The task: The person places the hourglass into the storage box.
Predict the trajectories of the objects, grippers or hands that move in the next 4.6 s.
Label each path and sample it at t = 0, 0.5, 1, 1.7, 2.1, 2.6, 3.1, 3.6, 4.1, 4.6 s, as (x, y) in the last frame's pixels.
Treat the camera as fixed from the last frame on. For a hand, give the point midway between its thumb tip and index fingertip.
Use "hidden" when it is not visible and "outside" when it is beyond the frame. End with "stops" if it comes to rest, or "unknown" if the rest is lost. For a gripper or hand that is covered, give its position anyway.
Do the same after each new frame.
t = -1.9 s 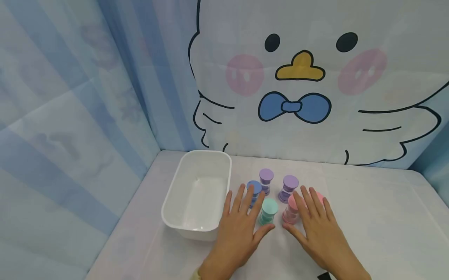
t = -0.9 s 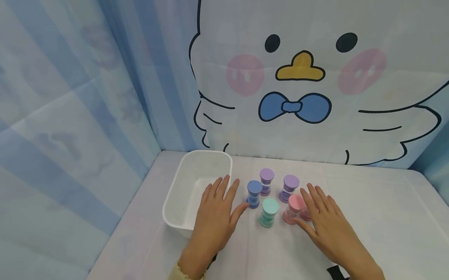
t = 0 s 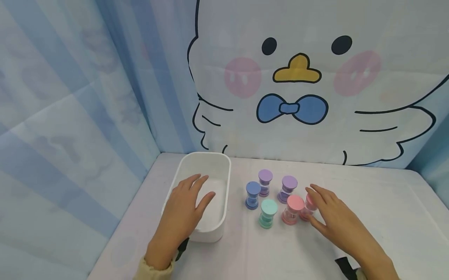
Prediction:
pink hourglass: (310, 207) (310, 207) (310, 207) (310, 207) (310, 207) (309, 205) (309, 205) (310, 205) (313, 200) (313, 191)
left hand: (212, 185) (192, 182) (177, 183) (174, 184) stops
right hand: (306, 203) (308, 203) (309, 204) (309, 202) (310, 204) (310, 201) (309, 201) (309, 200) (313, 195) (313, 188)

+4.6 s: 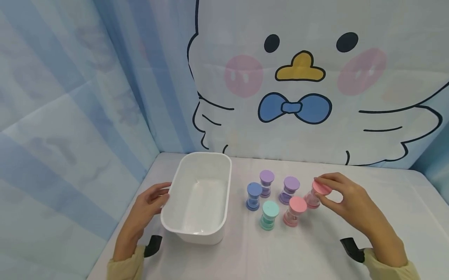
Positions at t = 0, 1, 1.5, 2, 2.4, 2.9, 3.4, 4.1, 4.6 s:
pink hourglass: (317, 194) (309, 182) (295, 175) (280, 173) (270, 170) (255, 165) (242, 163) (225, 163) (218, 162)
right hand: (316, 190) (310, 177) (296, 171) (282, 169) (270, 166) (254, 163) (240, 160) (223, 158) (215, 156)

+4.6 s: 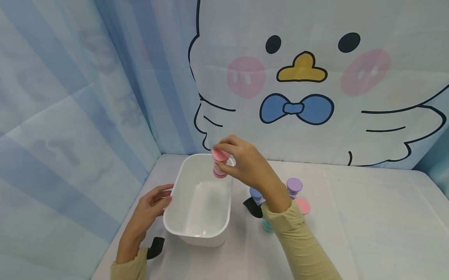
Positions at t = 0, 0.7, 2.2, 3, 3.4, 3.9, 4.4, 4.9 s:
pink hourglass: (220, 163) (212, 165) (205, 170) (203, 175) (202, 178) (202, 180) stops
right hand: (218, 157) (209, 157) (201, 163) (198, 169) (197, 173) (199, 176) (200, 176) (196, 170)

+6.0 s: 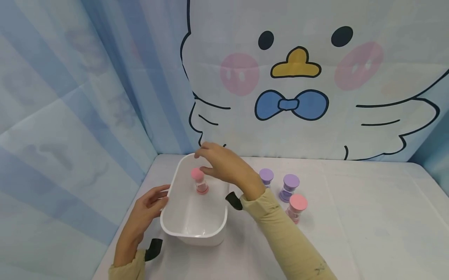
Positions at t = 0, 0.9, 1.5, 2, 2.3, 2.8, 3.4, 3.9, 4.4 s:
right hand: (200, 165) (222, 171) (238, 177) (249, 184) (254, 188) (260, 196) (264, 204) (265, 209) (265, 211)

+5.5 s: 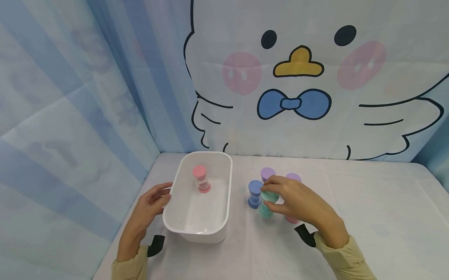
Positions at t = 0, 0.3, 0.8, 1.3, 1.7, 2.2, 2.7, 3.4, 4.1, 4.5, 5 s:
mint green hourglass: (268, 203) (266, 200) (261, 194) (258, 195) (256, 192) (249, 184) (241, 178) (229, 173) (217, 171) (211, 172) (207, 171)
right hand: (264, 198) (262, 195) (257, 189) (254, 189) (252, 184) (244, 177) (237, 171) (225, 165) (212, 163) (206, 164) (202, 162)

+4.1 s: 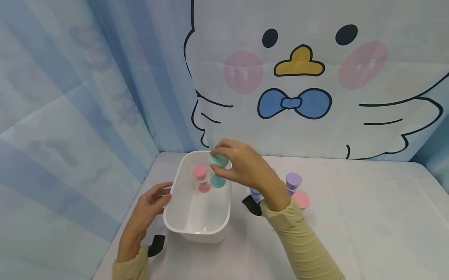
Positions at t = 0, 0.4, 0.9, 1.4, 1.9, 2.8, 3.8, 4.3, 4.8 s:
mint green hourglass: (219, 170) (212, 171) (208, 170) (208, 169) (211, 169) (211, 170) (215, 176) stops
right hand: (213, 163) (206, 164) (203, 161) (203, 161) (205, 160) (205, 163) (211, 170) (207, 165) (207, 162)

